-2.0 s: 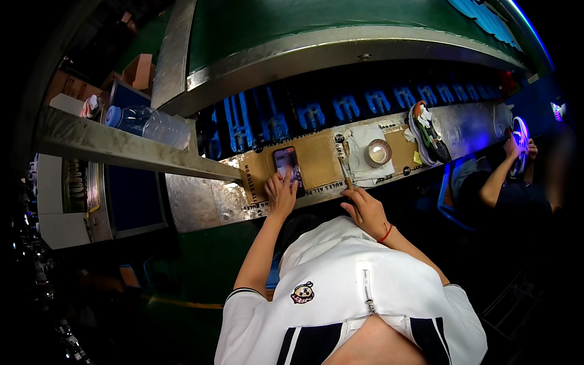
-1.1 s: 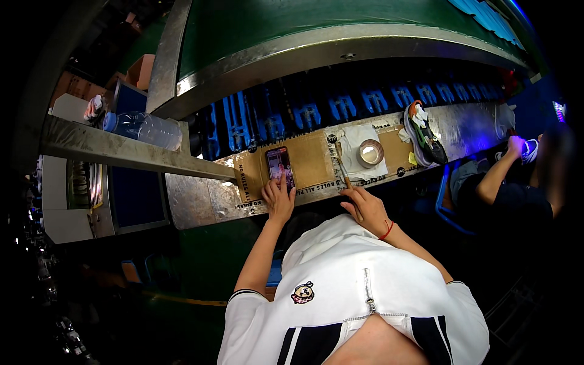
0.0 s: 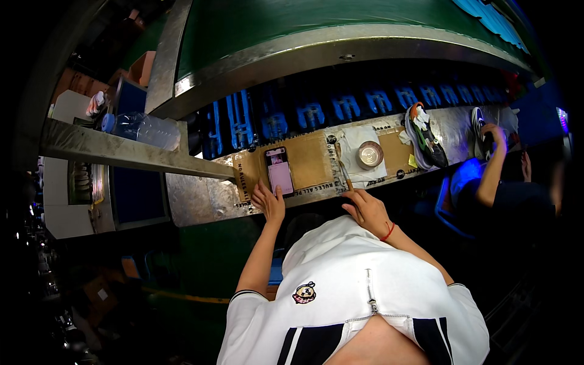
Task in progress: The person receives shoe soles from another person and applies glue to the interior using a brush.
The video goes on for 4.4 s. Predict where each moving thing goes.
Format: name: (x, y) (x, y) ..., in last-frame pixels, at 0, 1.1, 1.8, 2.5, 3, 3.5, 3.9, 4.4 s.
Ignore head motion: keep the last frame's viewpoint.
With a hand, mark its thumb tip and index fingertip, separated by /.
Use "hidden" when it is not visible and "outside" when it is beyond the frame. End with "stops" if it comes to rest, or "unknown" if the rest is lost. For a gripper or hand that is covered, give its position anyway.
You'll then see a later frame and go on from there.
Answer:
left hand: (279, 187)/(259, 179) (276, 192)/(266, 196) (269, 192)/(266, 201) (265, 192)/(263, 194) (268, 189)/(262, 190) (267, 182)/(262, 191) (271, 182)/(265, 194) (276, 182)/(265, 186)

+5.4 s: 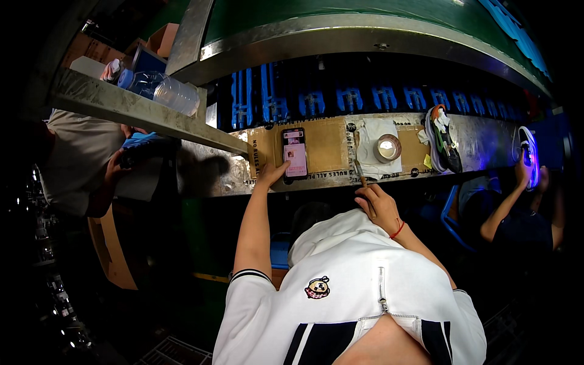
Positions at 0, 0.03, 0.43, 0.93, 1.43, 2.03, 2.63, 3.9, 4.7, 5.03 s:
left hand: (290, 162)/(277, 164) (289, 162)/(277, 164) (291, 165)/(270, 155) (282, 152)/(268, 155) (289, 162)/(270, 160) (289, 162)/(270, 158) (285, 152)/(268, 155) (286, 157)/(273, 147) (274, 143)/(271, 146) (286, 154)/(273, 147)

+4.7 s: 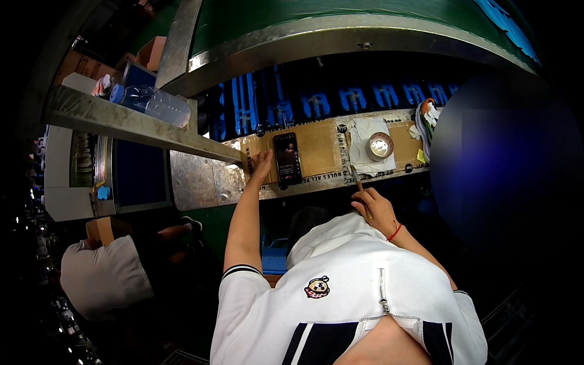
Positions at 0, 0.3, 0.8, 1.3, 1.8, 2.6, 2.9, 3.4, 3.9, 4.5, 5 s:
wooden-handled glue brush: (361, 191) (362, 190) (360, 188) (361, 187) (361, 186) (356, 184) (354, 183) (353, 184) (351, 183) stops
left hand: (271, 150)/(268, 153) (284, 160)/(270, 154) (285, 165)/(271, 153) (273, 146)/(269, 149) (271, 143)/(267, 148) (269, 142)/(264, 146) (264, 144)/(260, 151) (260, 166)/(258, 175) (265, 158)/(263, 167) (262, 150)/(264, 159) (262, 150)/(262, 159)

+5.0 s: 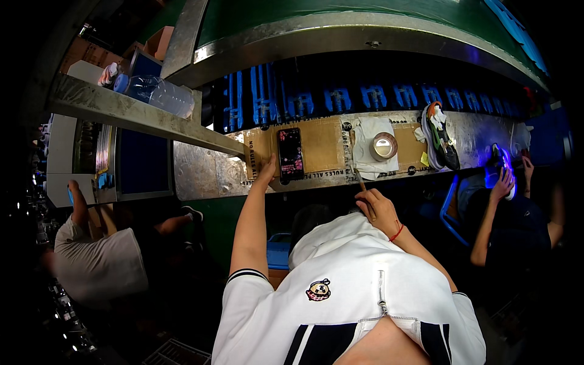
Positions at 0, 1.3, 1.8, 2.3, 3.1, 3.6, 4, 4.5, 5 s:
left hand: (273, 152)/(272, 161) (277, 154)/(273, 165) (283, 161)/(268, 165) (287, 163)/(271, 165) (286, 165)/(272, 171) (286, 163)/(274, 168) (283, 163)/(274, 164) (283, 160)/(272, 163) (275, 176)/(275, 158)

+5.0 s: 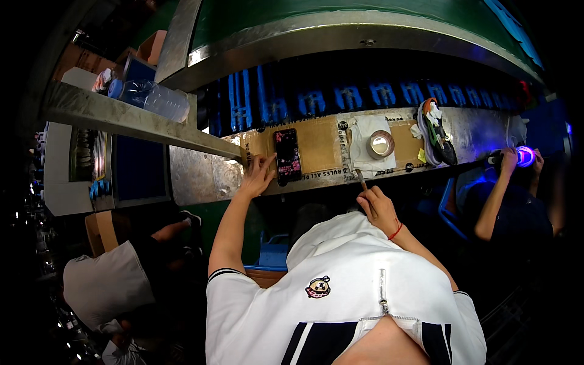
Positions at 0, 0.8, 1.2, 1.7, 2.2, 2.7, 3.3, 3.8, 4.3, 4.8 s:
left hand: (274, 172)/(273, 154) (283, 171)/(283, 152) (282, 171)/(283, 152) (282, 170)/(283, 151) (283, 169)/(284, 150) (274, 165)/(284, 148) (271, 166)/(283, 148) (271, 166)/(283, 147) (271, 166)/(283, 146) (273, 165)/(278, 138)

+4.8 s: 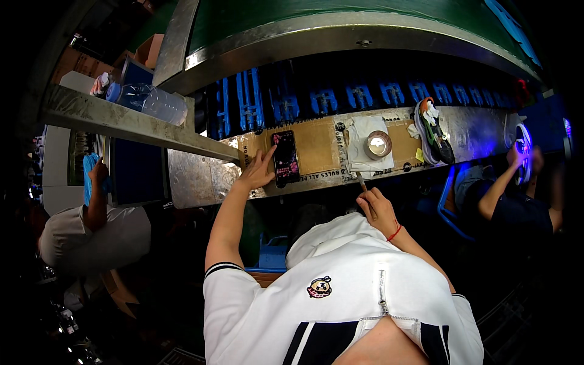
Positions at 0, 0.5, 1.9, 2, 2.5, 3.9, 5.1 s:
wooden-handled glue brush: (366, 192) (366, 191) (365, 187) (364, 187) hidden (355, 182) (343, 194)
stack of blue shoe soles: hidden hidden (216, 178) (216, 178) (216, 178) (213, 173) (216, 200)
left hand: (272, 174)/(276, 147) (276, 165)/(273, 150) (286, 167)/(278, 164) (283, 165)/(275, 164) (280, 164)/(276, 156) (214, 203)/(224, 197) (229, 227)/(226, 223)

